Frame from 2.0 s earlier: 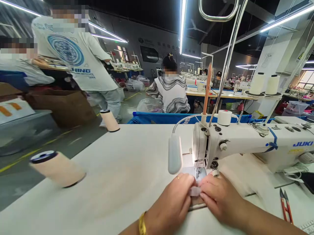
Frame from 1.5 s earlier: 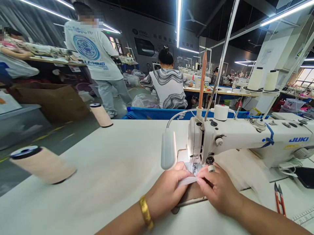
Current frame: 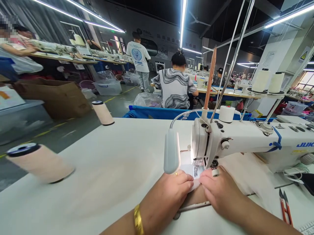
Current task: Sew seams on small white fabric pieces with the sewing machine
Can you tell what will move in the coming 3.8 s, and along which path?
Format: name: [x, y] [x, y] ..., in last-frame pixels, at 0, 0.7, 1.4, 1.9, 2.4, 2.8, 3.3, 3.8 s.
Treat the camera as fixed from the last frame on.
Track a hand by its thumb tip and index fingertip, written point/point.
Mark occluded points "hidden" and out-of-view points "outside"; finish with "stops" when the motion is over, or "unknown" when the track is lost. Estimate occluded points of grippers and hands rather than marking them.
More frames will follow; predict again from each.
sheer white fabric piece: [195, 182] [195, 179] [197, 188] [200, 190] [198, 184] [197, 184] [196, 183] [196, 178]
left hand: [186, 185]/[195, 192] [188, 180]/[196, 187] [189, 183]/[182, 192] [191, 197]/[188, 204] [189, 198]/[193, 200] [188, 198]/[192, 201] [188, 193]/[195, 194] [189, 189]/[192, 195]
right hand: [208, 185]/[204, 191] [206, 181]/[198, 177] [211, 182]/[202, 182] [212, 186]/[206, 189] [209, 190]/[206, 191] [208, 196]/[206, 200] [208, 194]/[203, 197] [208, 190]/[201, 191]

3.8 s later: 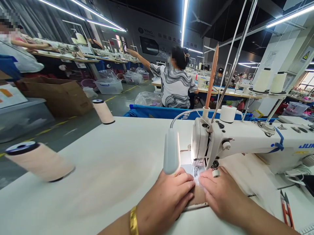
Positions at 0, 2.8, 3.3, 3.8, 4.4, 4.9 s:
sheer white fabric piece: hidden [217, 174] [218, 190] [208, 221] [191, 214] [199, 208]
right hand: [208, 190]/[201, 192] [195, 197]/[194, 200] outside/[202, 234] [228, 205]/[219, 197] [198, 221]/[202, 227] [212, 210]/[216, 219]

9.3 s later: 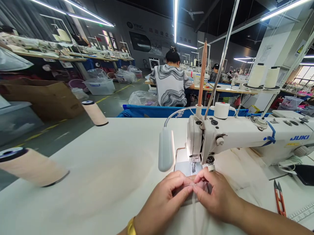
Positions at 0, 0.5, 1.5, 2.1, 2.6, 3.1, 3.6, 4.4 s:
sheer white fabric piece: [193, 194] [194, 189] [198, 187] [198, 187] [193, 196] [195, 176] [194, 179] [194, 180]
left hand: [194, 184]/[195, 195] [189, 184]/[188, 192] [189, 186]/[196, 181] [188, 182]/[194, 183] [181, 211]/[188, 208] [183, 184]/[187, 187] [188, 181]/[187, 195] [189, 187]/[187, 195]
right hand: [195, 190]/[196, 188] [199, 184]/[198, 187] [204, 176]/[199, 178] [205, 175]/[199, 175] [197, 217]/[200, 203] [203, 173]/[202, 179] [204, 174]/[204, 185] [204, 172]/[205, 182]

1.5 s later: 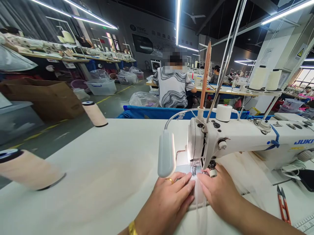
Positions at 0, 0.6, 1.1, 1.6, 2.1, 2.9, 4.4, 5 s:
sheer white fabric piece: [198, 192] [199, 192] [194, 202] [196, 181] [195, 183] [195, 185] [194, 185] [194, 189]
left hand: [189, 191]/[197, 186] [189, 187]/[195, 187] [181, 218]/[188, 215] [183, 188]/[187, 193] [188, 186]/[187, 201] [190, 193]/[187, 201] [191, 182]/[189, 197] [184, 192]/[194, 199]
right hand: [205, 181]/[200, 182] [206, 179]/[199, 179] [198, 225]/[201, 210] [204, 177]/[203, 184] [205, 179]/[206, 190] [205, 176]/[207, 187] [203, 183]/[199, 191] [205, 197]/[201, 200]

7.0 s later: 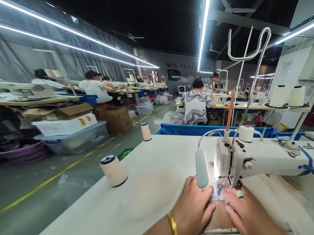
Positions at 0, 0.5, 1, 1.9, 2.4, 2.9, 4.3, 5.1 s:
sheer white fabric piece: [218, 195] [216, 196] [218, 199] [223, 211] [222, 210] [221, 206] [218, 192] [212, 209]
left hand: [210, 205]/[210, 198] [214, 214]/[205, 216] [216, 216]/[213, 215] [214, 213]/[218, 218] [215, 212]/[219, 225] [213, 206]/[220, 216] [210, 197]/[216, 188] [200, 203]/[201, 203]

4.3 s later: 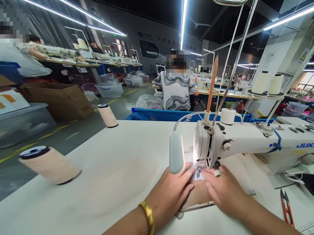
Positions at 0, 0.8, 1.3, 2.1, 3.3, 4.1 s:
sheer white fabric piece: [197, 175] [189, 192] [197, 194] [199, 191] [199, 191] [206, 212]
left hand: [188, 181]/[195, 172] [177, 188]/[179, 188] [184, 187]/[187, 198] [189, 188]/[203, 188] [187, 186]/[196, 191] unknown
right hand: [210, 182]/[201, 174] [195, 226]/[189, 233] [196, 205]/[198, 188] [203, 193]/[204, 200] [200, 195]/[200, 194] [209, 216]/[213, 218]

